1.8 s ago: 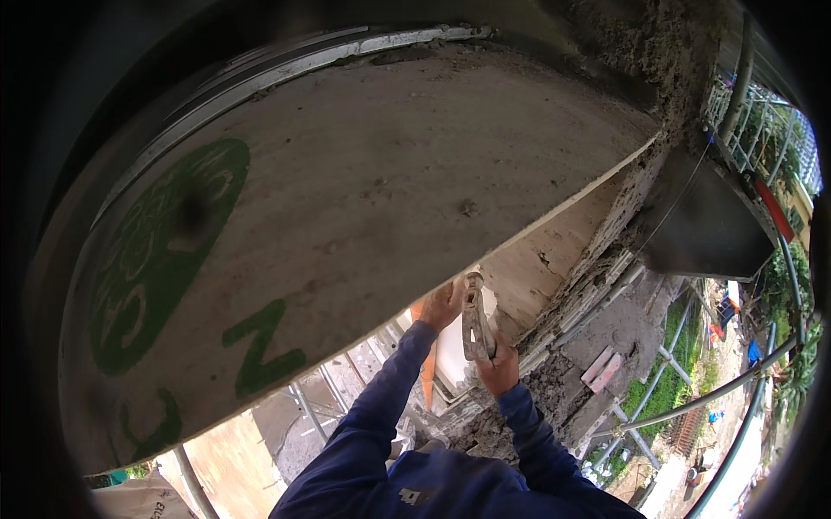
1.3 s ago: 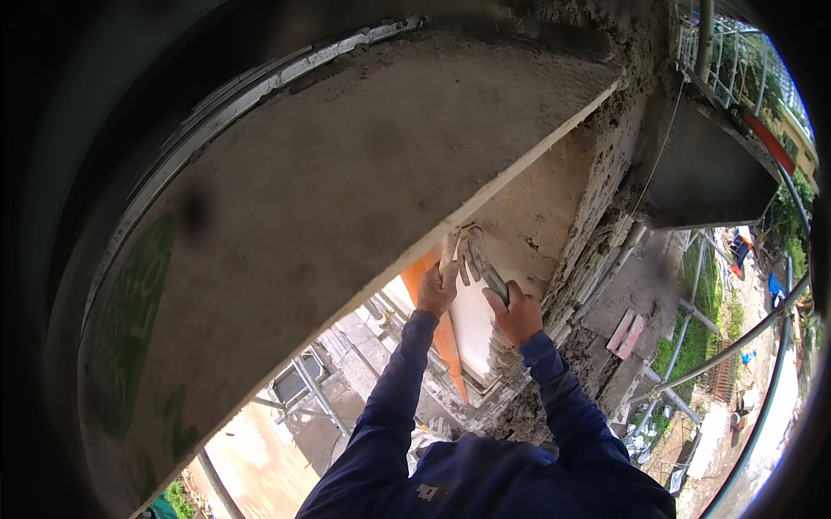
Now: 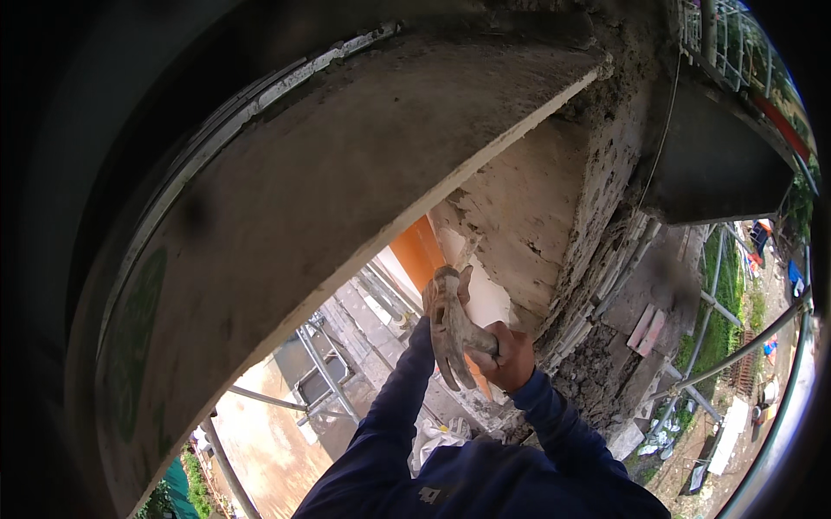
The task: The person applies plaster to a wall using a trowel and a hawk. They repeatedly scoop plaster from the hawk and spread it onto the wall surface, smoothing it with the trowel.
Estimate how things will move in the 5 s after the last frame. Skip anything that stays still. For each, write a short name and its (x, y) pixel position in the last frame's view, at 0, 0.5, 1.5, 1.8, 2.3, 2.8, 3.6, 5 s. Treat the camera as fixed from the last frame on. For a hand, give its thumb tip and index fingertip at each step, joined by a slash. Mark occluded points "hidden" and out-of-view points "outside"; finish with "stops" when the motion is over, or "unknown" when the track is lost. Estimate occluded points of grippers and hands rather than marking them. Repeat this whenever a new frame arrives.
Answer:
claw hammer: (461, 335) (485, 333) (508, 368) (466, 375) (466, 374) (473, 303) (463, 348) (447, 380)
small wooden stick with nail: (465, 257) (469, 258) (476, 299) (468, 280) (468, 273) (468, 283) (468, 297) (469, 291)
left hand: (467, 275)/(455, 274) (474, 275)/(462, 270) (477, 316)/(470, 318) (475, 294)/(469, 293) (471, 294)/(468, 290) (469, 290)/(463, 286) (462, 328)/(458, 328) (475, 302)/(466, 299)
right hand: (464, 347)/(488, 335) (484, 323)/(502, 308) (500, 391)/(507, 383) (469, 400)/(490, 378) (471, 373)/(493, 356) (473, 331)/(493, 325) (464, 371)/(488, 362) (464, 381)/(485, 369)

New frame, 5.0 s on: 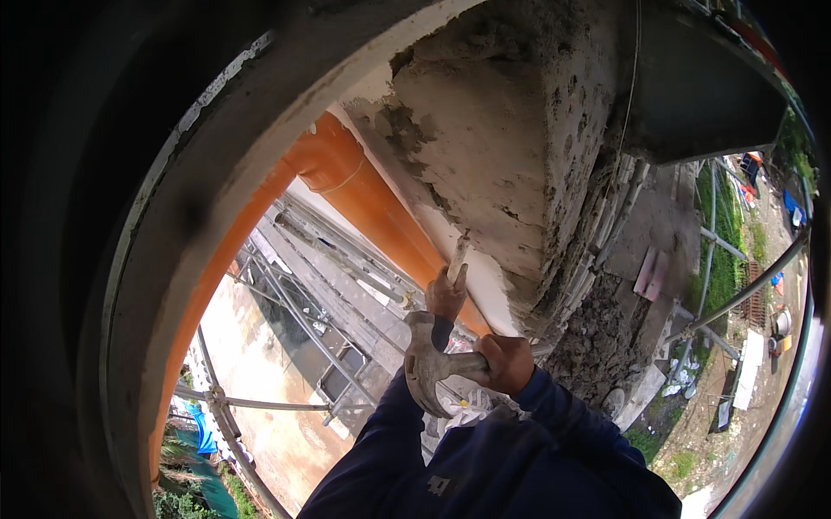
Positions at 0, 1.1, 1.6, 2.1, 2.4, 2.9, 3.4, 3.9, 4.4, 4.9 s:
claw hammer: (444, 365) (455, 387) (479, 291) (489, 300) (475, 393) (490, 385) (500, 311) (509, 336) (509, 367) (509, 296)
small wooden stick with nail: (456, 263) (466, 269) (467, 266) (467, 262) (481, 282) (482, 279) (489, 261) (481, 272) stops
left hand: (463, 275)/(454, 272) (477, 279)/(468, 290) (474, 283)/(468, 281) (472, 287)/(468, 281) (485, 290)/(478, 297) (488, 290)/(482, 290) (480, 290)/(469, 284) (479, 286)/(470, 280) stops
right hand: (462, 363)/(482, 346) (468, 383)/(488, 360) (482, 333)/(502, 323) (493, 329)/(513, 322) (490, 399)/(507, 377) (500, 366)/(522, 347) (504, 344)/(524, 335) (502, 369)/(522, 353) (507, 360)/(522, 335) (507, 333)/(525, 320)

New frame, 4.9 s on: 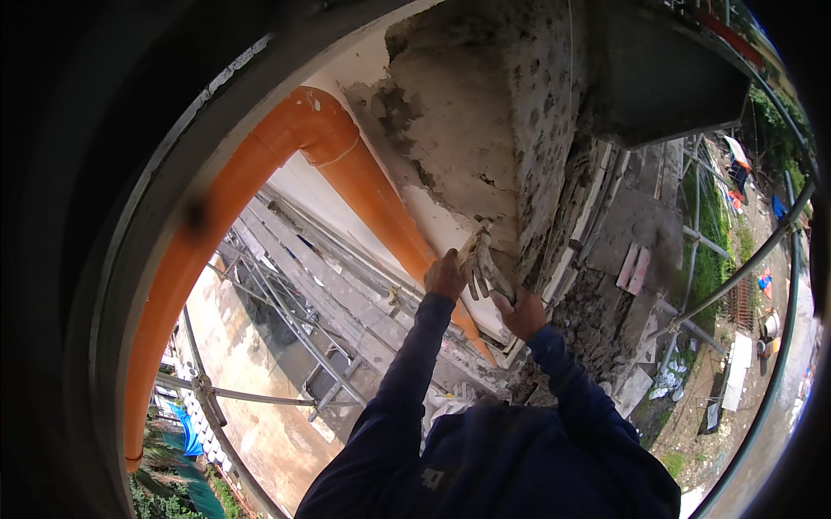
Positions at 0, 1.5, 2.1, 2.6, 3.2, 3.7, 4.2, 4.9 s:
claw hammer: (488, 270) (500, 291) (527, 335) (503, 331) (480, 350) (505, 295) (519, 307) (514, 293)
small wooden stick with nail: (466, 250) (472, 247) (462, 295) (482, 275) (482, 274) (481, 270) (485, 265) (485, 275)
left hand: (463, 263)/(456, 257) (463, 263)/(456, 258) (462, 315)/(452, 314) (484, 283)/(472, 285) (474, 282)/(470, 277) (476, 281)/(469, 276) (478, 281)/(467, 278) (479, 286)/(471, 284)
right hand: (487, 303)/(505, 294) (497, 310)/(507, 293) (519, 356)/(522, 358) (505, 357)/(518, 350) (490, 350)/(511, 334) (506, 322)/(523, 314) (516, 326)/(525, 314) (514, 331)/(531, 321)

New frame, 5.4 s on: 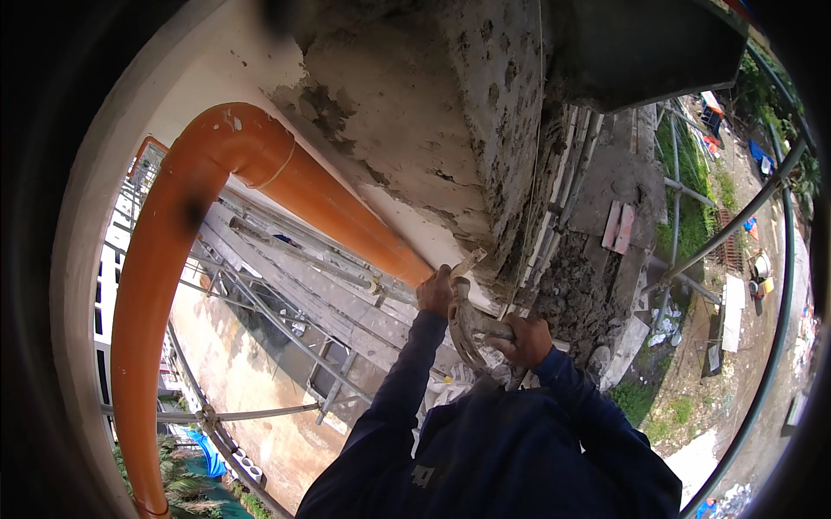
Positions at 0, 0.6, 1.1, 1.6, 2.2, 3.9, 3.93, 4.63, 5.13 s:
claw hammer: (478, 324) (488, 303) (506, 335) (482, 312) (557, 319) (557, 297) (560, 289) (559, 278) (554, 301)
small wooden stick with nail: (466, 263) (467, 259) (456, 270) (459, 263) (494, 270) (486, 264) (485, 261) (492, 273) (492, 264)
left hand: (454, 282)/(448, 275) (457, 280)/(446, 276) (454, 284)/(443, 285) (453, 283)/(441, 280) (494, 290)/(479, 294) (489, 281)/(471, 288) stops
right hand: (488, 343)/(508, 329) (495, 326)/(512, 316) (507, 359)/(522, 346) (489, 334)/(506, 321) (543, 339)/(540, 345) (557, 321)/(534, 308) (562, 318)/(538, 307) (534, 307)/(533, 305) (548, 323)/(534, 332)

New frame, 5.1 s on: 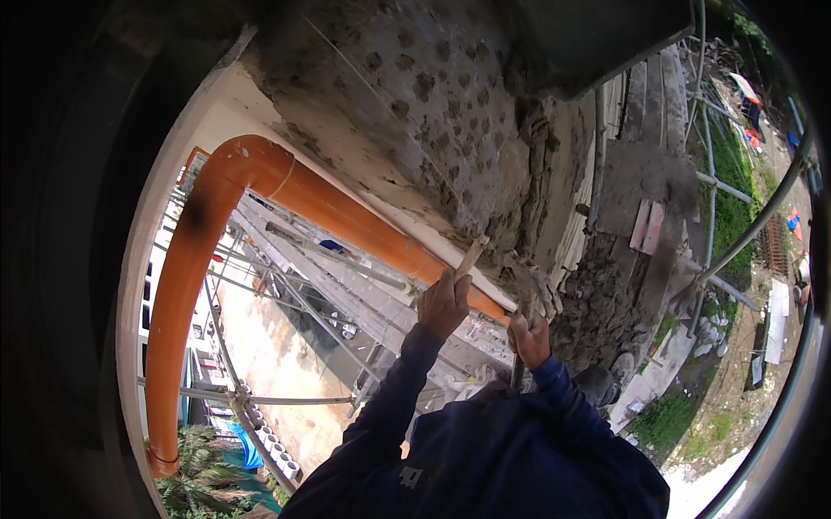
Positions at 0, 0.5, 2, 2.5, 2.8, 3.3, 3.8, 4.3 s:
claw hammer: (530, 296) (503, 295) (524, 327) (527, 312) (533, 307) (542, 330) (484, 285) (496, 301)
small wooden stick with nail: (470, 259) (461, 256) (459, 275) (462, 257) (459, 254) (455, 256) (443, 259) (449, 254)
left hand: (466, 279)/(454, 281) (457, 273)/(446, 276) (456, 295)/(445, 300) (460, 275)/(445, 279) (459, 272)/(446, 277) (455, 273)/(443, 280) (447, 277)/(435, 282) (449, 270)/(438, 277)
right hand: (518, 317)/(513, 327) (483, 314)/(490, 299) (516, 347)/(521, 335) (510, 330)/(513, 310) (517, 324)/(510, 312) (504, 323)/(498, 316) (485, 305)/(488, 293) (492, 316)/(500, 303)

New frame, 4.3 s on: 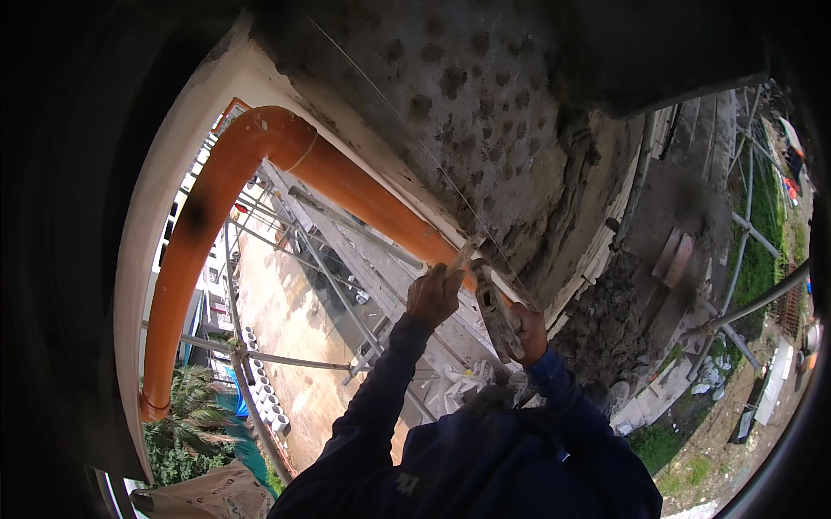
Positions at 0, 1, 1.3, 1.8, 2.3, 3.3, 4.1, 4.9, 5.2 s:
claw hammer: (500, 315) (504, 282) (514, 303) (501, 282) (544, 330) (493, 334) (460, 293) (436, 323) (449, 288)
small wooden stick with nail: (462, 257) (467, 252) (472, 251) (463, 246) (486, 262) (472, 259) (464, 241) (455, 249) (457, 246)
left hand: (459, 273)/(447, 277) (464, 271)/(455, 278) (466, 267)/(458, 276) (462, 260)/(457, 273) (478, 279)/(468, 280) (470, 273)/(470, 283) (461, 277)/(460, 269) (449, 267)/(457, 284) (450, 261)/(454, 279)
right hand: (491, 330)/(504, 317) (497, 304)/(507, 293) (495, 301)/(501, 285) (499, 299)/(512, 285) (526, 350)/(535, 334) (487, 353)/(505, 331) (456, 327)/(484, 314) (442, 353)/(470, 334) (455, 312)/(483, 295)

